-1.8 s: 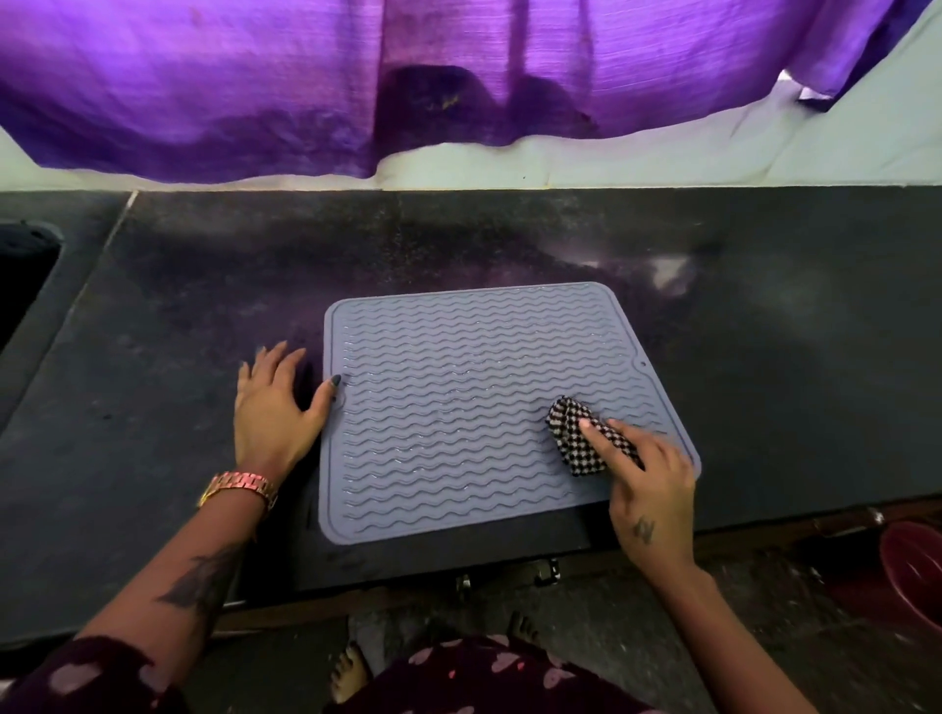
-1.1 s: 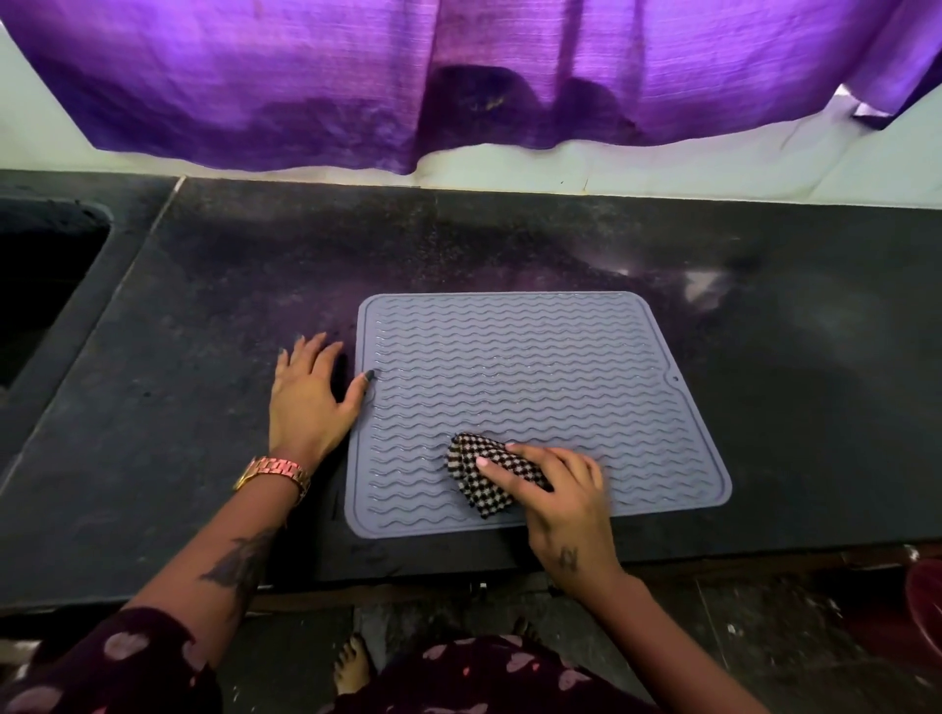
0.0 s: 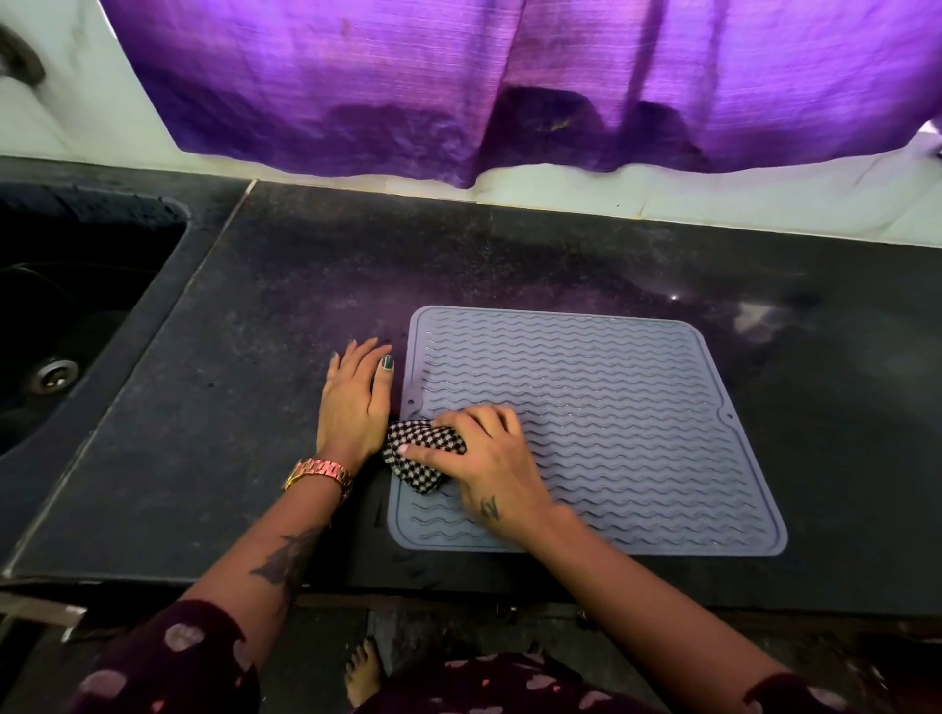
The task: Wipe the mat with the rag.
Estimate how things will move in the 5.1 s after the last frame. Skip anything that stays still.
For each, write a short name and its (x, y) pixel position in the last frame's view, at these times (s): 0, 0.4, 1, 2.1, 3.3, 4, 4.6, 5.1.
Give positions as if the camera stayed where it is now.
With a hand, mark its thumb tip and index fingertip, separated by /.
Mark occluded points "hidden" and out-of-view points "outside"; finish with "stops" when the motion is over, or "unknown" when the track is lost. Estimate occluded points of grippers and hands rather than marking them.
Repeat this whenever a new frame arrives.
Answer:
black-and-white checkered rag: (421, 452) (423, 402) (439, 362) (433, 318) (593, 310) (695, 329) (431, 364) (601, 366)
left hand: (382, 361)/(386, 346) (378, 359)/(385, 343) (384, 358)/(386, 342) (386, 363)/(385, 346) (390, 379)/(381, 349) stops
right hand: (459, 459)/(408, 441) (458, 404)/(412, 391) (459, 377)/(428, 342) (421, 342)/(415, 303) (582, 324)/(588, 292) (687, 334)/(701, 311) (423, 393)/(417, 351) (597, 388)/(597, 348)

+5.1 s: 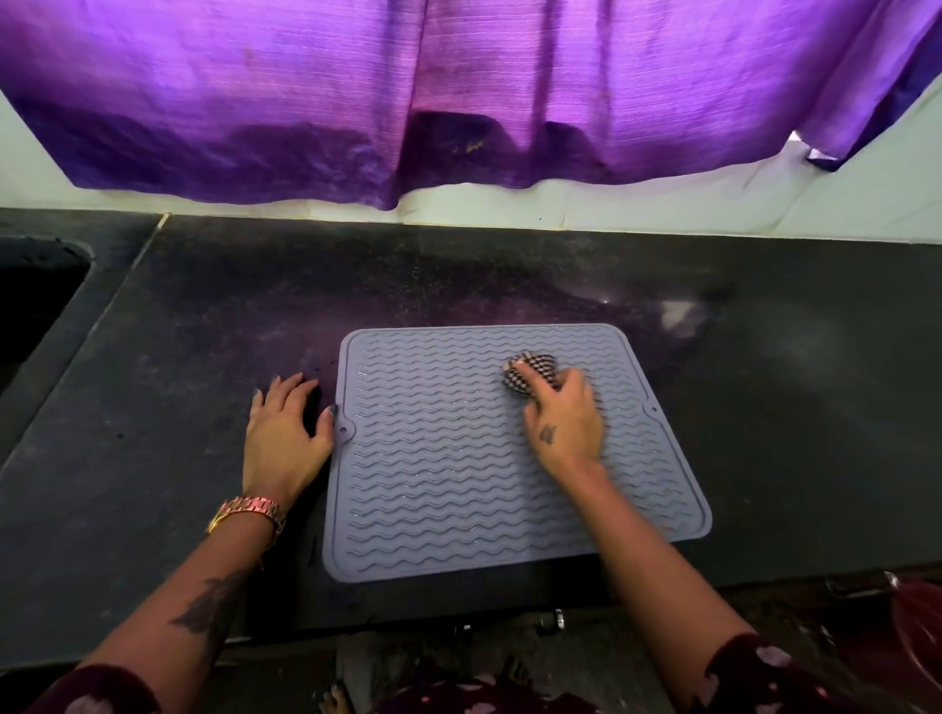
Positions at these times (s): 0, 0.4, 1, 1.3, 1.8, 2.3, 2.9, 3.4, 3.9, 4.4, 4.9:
black-and-white checkered rag: (531, 374) (650, 377) (345, 457) (390, 443) (596, 422) (689, 433) (334, 466) (373, 465) (559, 451) (669, 447) (698, 400)
left hand: (326, 409)/(312, 382) (327, 407)/(312, 382) (306, 396)/(311, 381) (314, 401)/(312, 383) (323, 407)/(315, 384) (331, 411)/(314, 382) stops
right hand: (530, 396)/(527, 357) (642, 397)/(649, 364) (328, 499)/(330, 442) (385, 481)/(378, 427) (591, 449)/(599, 409) (684, 450)/(698, 419) (322, 504)/(330, 445) (370, 505)/(373, 451) (555, 478)/(566, 435) (664, 472)/(672, 430) (676, 397)/(694, 381)

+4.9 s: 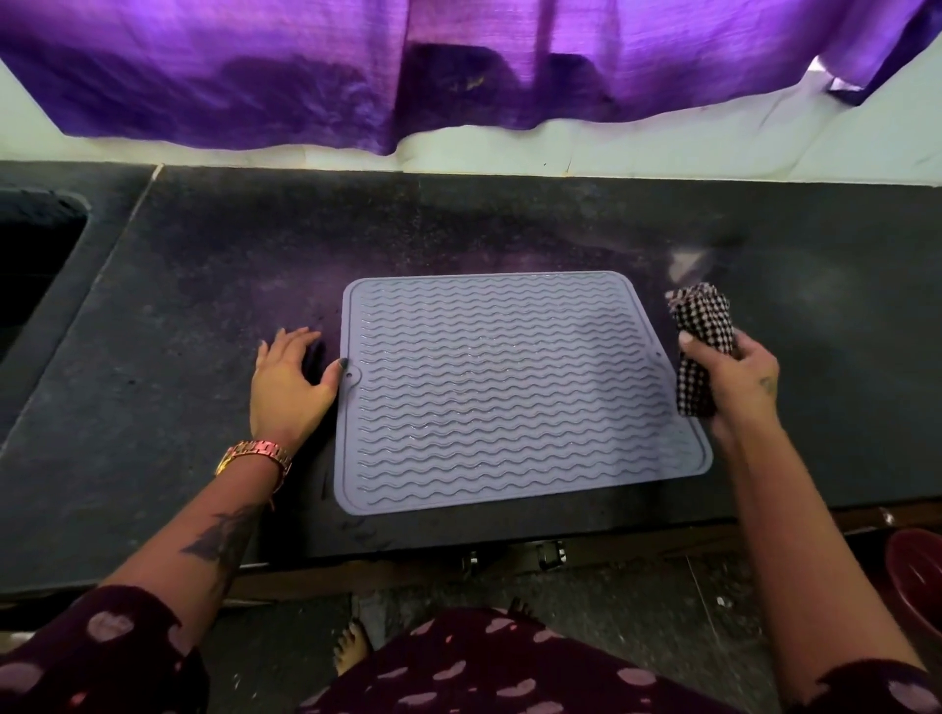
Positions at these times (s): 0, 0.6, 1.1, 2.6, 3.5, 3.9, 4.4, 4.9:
black-and-white checkered rag: (702, 342) (506, 359) (383, 470) (349, 352) (357, 298) (373, 279) (409, 271) (451, 292)
left hand: (340, 359)/(317, 333) (339, 358)/(319, 331) (339, 356)/(318, 329) (299, 333)/(313, 325) (325, 342)/(308, 317) stops
right hand: (680, 338)/(699, 323) (504, 339)/(492, 311) (391, 489)/(376, 452) (361, 350)/(350, 331) (386, 312)/(342, 273) (395, 291)/(363, 262) (435, 288)/(405, 251) (474, 299)/(451, 269)

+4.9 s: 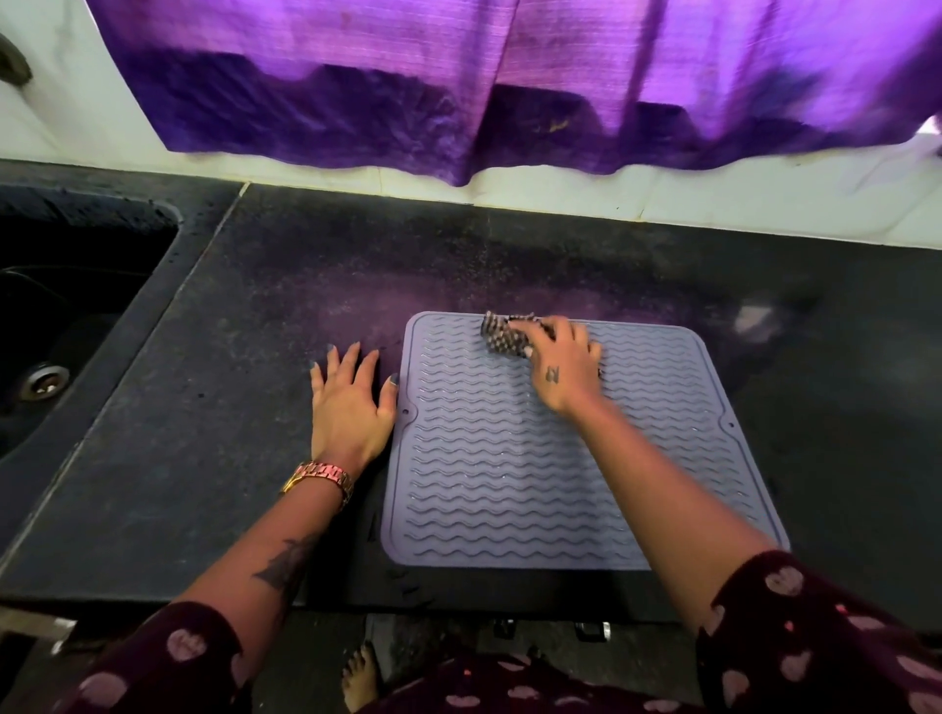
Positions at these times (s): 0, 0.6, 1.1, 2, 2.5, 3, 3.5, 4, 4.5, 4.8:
black-and-white checkered rag: (514, 334) (506, 366) (499, 421) (508, 474) (532, 519) (577, 553) (592, 478) (579, 439) (568, 389) (573, 357)
left hand: (388, 374)/(370, 347) (395, 377)/(374, 349) (406, 384)/(378, 353) (434, 402)/(404, 360) (489, 391)/(465, 350) (504, 402)/(481, 357) (508, 402)/(482, 361) stops
right hand: (537, 344)/(517, 311) (533, 373)/(505, 343) (523, 437)/(500, 400) (530, 484)/(507, 447) (552, 537)/(532, 499) (605, 569)/(576, 526) (627, 499)/(603, 464) (605, 453)/(587, 419) (597, 402)/(567, 372) (600, 368)/(571, 340)

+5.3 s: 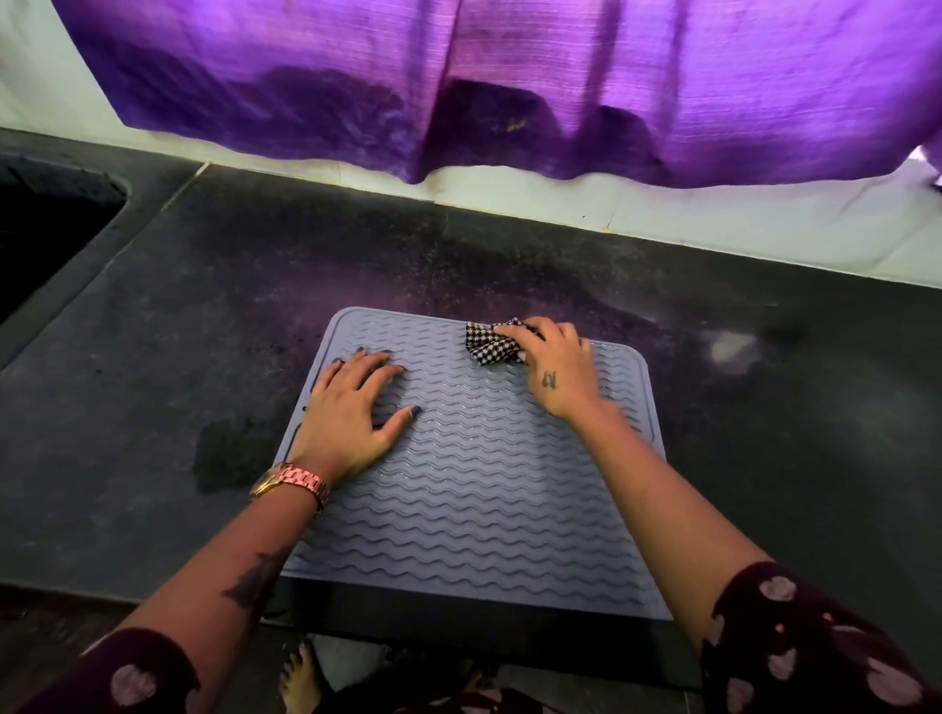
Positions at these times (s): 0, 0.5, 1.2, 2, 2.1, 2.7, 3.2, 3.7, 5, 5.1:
black-and-white checkered rag: (500, 342) (544, 331) (554, 371) (542, 455) (537, 480) (537, 523) (578, 541) (589, 521) (597, 346) (590, 349)
right hand: (532, 350)/(499, 320) (578, 346)/(552, 314) (586, 390)/(564, 354) (570, 491)/(555, 448) (560, 517)/(550, 473) (574, 555)/(558, 511) (614, 574)/(592, 528) (641, 540)/(608, 505) (629, 368)/(609, 341) (617, 373)/(599, 345)

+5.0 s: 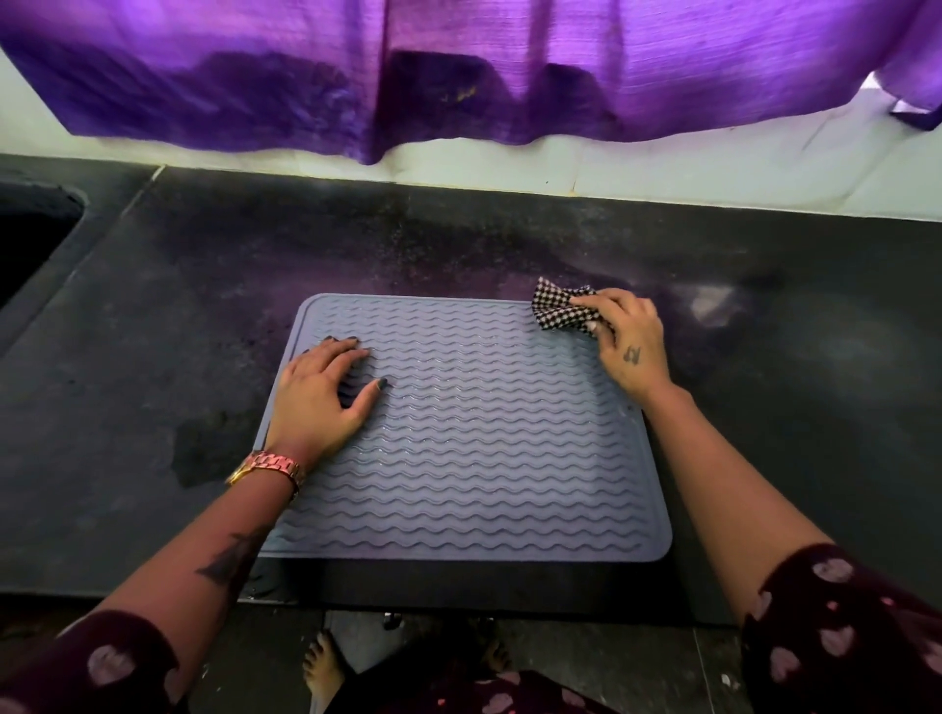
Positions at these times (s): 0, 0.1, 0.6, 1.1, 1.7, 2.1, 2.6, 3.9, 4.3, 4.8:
black-and-white checkered rag: (567, 308) (560, 312) (555, 298) (473, 289) (371, 294) (341, 279) (559, 287) (282, 338) (237, 463) (451, 479)
left hand: (381, 381)/(365, 351) (381, 382)/(366, 350) (379, 381)/(364, 351) (337, 382)/(320, 339) (298, 394)/(297, 345) (272, 374)/(282, 339) (271, 417)/(276, 379) (211, 375)/(227, 360) (222, 343)/(231, 332) (295, 377)/(286, 358)
right hand: (599, 326)/(577, 301) (589, 333)/(569, 307) (583, 316)/(567, 290) (493, 314)/(494, 290) (380, 312)/(390, 283) (351, 296)/(357, 266) (563, 314)/(582, 293) (301, 354)/(281, 319) (256, 500)/(237, 444) (464, 538)/(453, 469)

